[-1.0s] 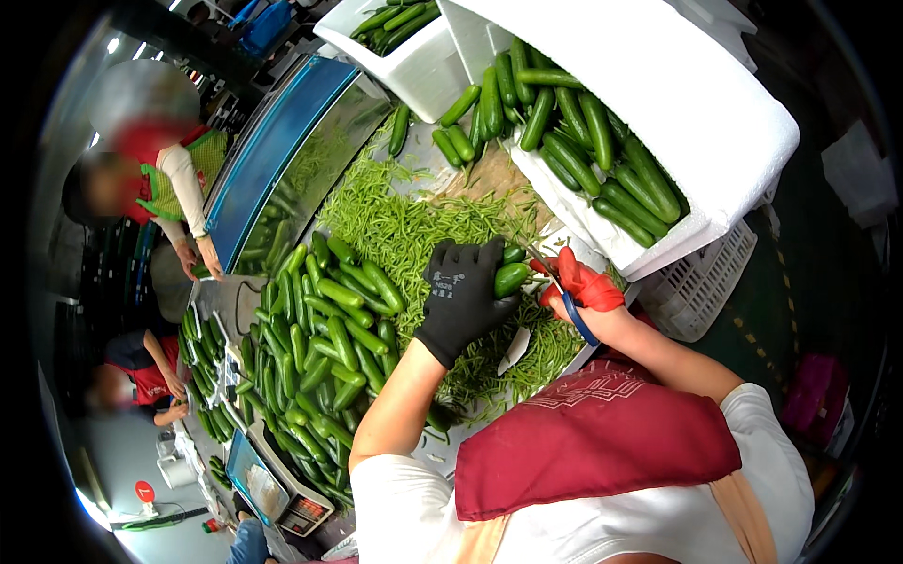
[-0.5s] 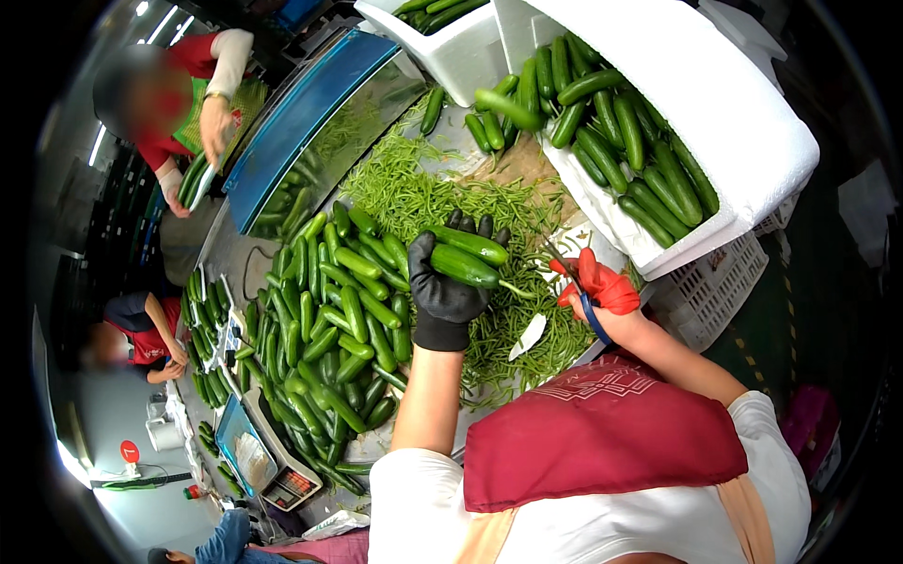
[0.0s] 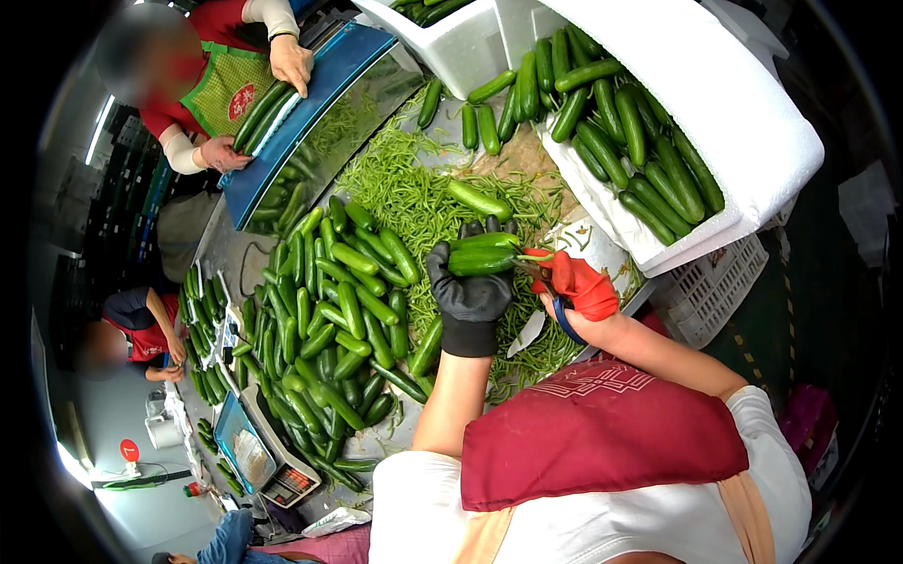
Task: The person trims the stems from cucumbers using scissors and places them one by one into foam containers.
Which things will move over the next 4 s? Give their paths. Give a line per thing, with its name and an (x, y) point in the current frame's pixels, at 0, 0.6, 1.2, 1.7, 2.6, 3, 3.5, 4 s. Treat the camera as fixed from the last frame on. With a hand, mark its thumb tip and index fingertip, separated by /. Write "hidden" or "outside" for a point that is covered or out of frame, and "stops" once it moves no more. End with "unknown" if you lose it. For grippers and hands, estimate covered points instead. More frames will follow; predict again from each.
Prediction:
blue-handled scissors: (552, 292) (565, 285) (573, 290) (572, 288) (571, 269) (563, 284) (554, 319) (526, 294)
light green cucumber: (480, 199) (480, 199) (466, 115) (466, 146) (466, 246) (506, 282) (467, 254) (480, 255)
short green cucumber: (468, 125) (468, 125) (468, 125) (470, 118) (456, 222) (499, 259) (446, 265) (457, 267)
left hand: (437, 247)/(467, 225) (438, 216)/(433, 184) (478, 143)/(453, 106) (473, 143)/(446, 97) (485, 260)/(455, 188) (516, 298)/(494, 222) (416, 245)/(456, 230) (423, 259)/(472, 233)
right hand: (546, 294)/(535, 262) (555, 293)/(546, 275) (562, 296)/(555, 269) (562, 294)/(550, 277) (560, 284)/(548, 250) (555, 287)/(542, 261) (552, 318)/(537, 292) (527, 303)/(521, 282)

